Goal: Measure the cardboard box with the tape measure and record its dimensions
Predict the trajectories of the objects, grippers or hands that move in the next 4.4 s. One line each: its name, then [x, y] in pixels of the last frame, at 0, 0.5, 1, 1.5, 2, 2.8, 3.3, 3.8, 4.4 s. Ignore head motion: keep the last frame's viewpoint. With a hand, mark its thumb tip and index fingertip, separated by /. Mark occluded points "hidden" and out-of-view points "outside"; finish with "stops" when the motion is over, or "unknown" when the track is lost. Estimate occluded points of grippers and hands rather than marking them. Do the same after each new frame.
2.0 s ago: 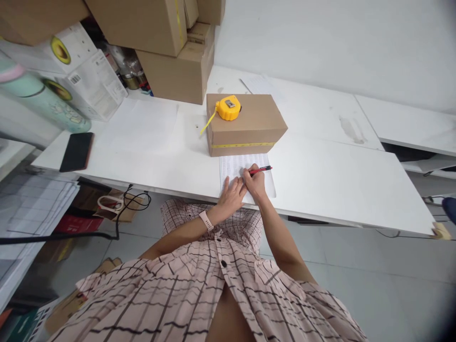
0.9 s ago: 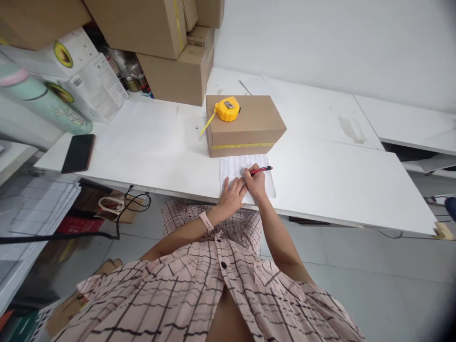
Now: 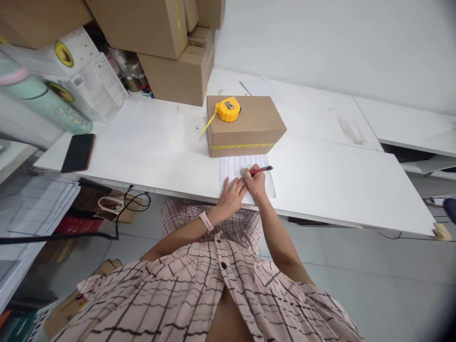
yellow tape measure: [229, 109] [229, 109] [229, 109] [229, 109] [228, 113] [233, 125] [186, 108] [195, 110] [227, 167]
red and black pen: [260, 170] [260, 170] [259, 171] [265, 183] [257, 184] stops
left hand: [243, 202]/[246, 184] [243, 203]/[246, 184] [243, 202]/[247, 184] [240, 210]/[242, 192] [233, 122]/[227, 98] [231, 111]/[228, 112] [188, 94]/[190, 102] unknown
right hand: [247, 170]/[249, 175] [247, 169]/[250, 174] [247, 169]/[250, 174] [264, 179]/[262, 173] [267, 180]/[263, 171] [279, 116]/[280, 122] [282, 109]/[285, 107] [271, 113]/[272, 120] [270, 89]/[269, 100]

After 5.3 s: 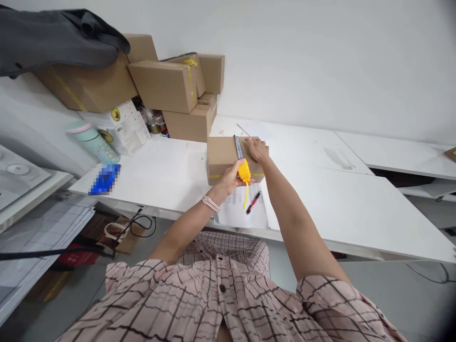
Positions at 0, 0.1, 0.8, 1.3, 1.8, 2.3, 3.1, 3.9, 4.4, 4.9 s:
yellow tape measure: [244, 171] [244, 171] [244, 172] [248, 175] [211, 181] [208, 146] [238, 193] [240, 197] [233, 215] [232, 215]
left hand: [247, 157]/[246, 167] [247, 159]/[247, 168] [246, 158]/[247, 166] [250, 161]/[251, 168] [216, 179]/[211, 171] [212, 135]/[209, 141] [245, 188]/[240, 187] [244, 195]/[241, 187] [236, 225]/[233, 206] [235, 226]/[233, 206]
right hand: [249, 139]/[246, 141] [247, 139]/[245, 139] [239, 133]/[236, 139] [237, 135]/[235, 140] [279, 141]/[273, 144] [263, 136]/[267, 143] [254, 128]/[252, 137] [250, 128]/[253, 135] [250, 138]/[254, 144] [258, 161]/[252, 161]

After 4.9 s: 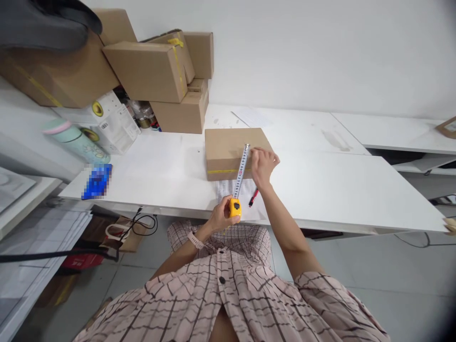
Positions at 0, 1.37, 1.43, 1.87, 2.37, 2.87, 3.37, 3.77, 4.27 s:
yellow tape measure: [235, 207] [228, 140] stops
red and black pen: [254, 197] [258, 199] [258, 199] [266, 199] [262, 195] [259, 192] stops
left hand: [239, 218]/[235, 198] [233, 146]/[230, 131] [233, 147]/[229, 131] [251, 226]/[250, 205] [251, 219]/[251, 203] stops
right hand: [258, 150]/[251, 150] [262, 193]/[260, 191] [260, 193]/[261, 192] [266, 191]/[262, 187] unknown

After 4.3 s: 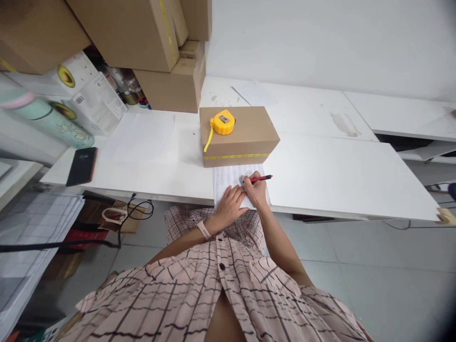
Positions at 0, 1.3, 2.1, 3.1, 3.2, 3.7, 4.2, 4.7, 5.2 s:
yellow tape measure: [223, 123] [223, 123] [223, 123] [250, 155] [250, 158] [200, 123] [176, 123] [186, 123] [185, 122]
left hand: [248, 207]/[247, 192] [248, 207]/[247, 192] [248, 207]/[246, 193] [253, 149]/[249, 135] [254, 152]/[250, 140] [200, 113]/[199, 112] [174, 111]/[176, 115] [186, 109]/[187, 115] [185, 109]/[187, 115]
right hand: [246, 178]/[250, 182] [249, 177]/[252, 182] [251, 176]/[255, 181] [275, 157]/[262, 156] [274, 152]/[260, 154] [282, 114]/[288, 120] unknown

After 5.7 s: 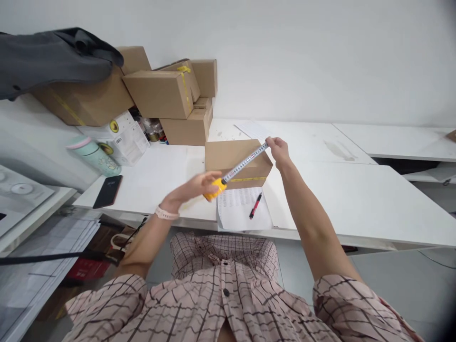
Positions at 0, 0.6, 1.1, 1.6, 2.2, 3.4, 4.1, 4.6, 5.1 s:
yellow tape measure: [215, 188] [247, 178] [249, 183] [248, 184] [210, 183] [249, 200] [239, 207] [233, 217] [235, 220]
cardboard box with yellow tape: [237, 164] [237, 164] [237, 164] [237, 164] [238, 164] [240, 148] [242, 149] [237, 162] [238, 163]
left hand: [220, 189]/[224, 175] [248, 168]/[250, 173] [250, 173]/[252, 177] [251, 175]/[251, 179] [212, 179]/[208, 174] [255, 197]/[251, 191] [244, 213]/[238, 198] [238, 227]/[234, 209] [238, 233]/[235, 207]
right hand: [265, 138]/[266, 144] [252, 132]/[245, 138] [242, 135]/[239, 137] [238, 141]/[234, 141] [273, 148]/[266, 150] [251, 125]/[251, 135] [253, 126]/[253, 131] [254, 162]/[251, 160] [256, 153]/[254, 153]

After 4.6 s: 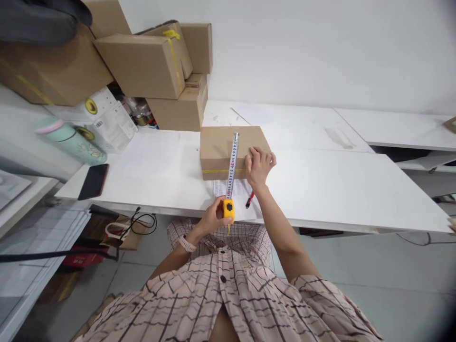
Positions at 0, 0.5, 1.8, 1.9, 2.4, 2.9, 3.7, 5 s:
yellow tape measure: [229, 210] [231, 213] [225, 141] stops
red and black pen: [250, 199] [250, 199] [266, 198] [277, 199] [257, 193] [272, 191] [262, 194] [260, 191]
left hand: [233, 220]/[229, 200] [233, 225]/[230, 199] [233, 166]/[234, 152] [239, 190]/[241, 178] [246, 228]/[249, 208] [240, 229]/[247, 211] [242, 231]/[245, 210] [248, 220]/[251, 206]
right hand: [252, 152]/[248, 149] [256, 142]/[253, 141] [266, 199]/[270, 194] [272, 196]/[276, 196] [246, 185]/[244, 192] [262, 183]/[259, 191] [251, 186]/[254, 188] [249, 190]/[252, 195]

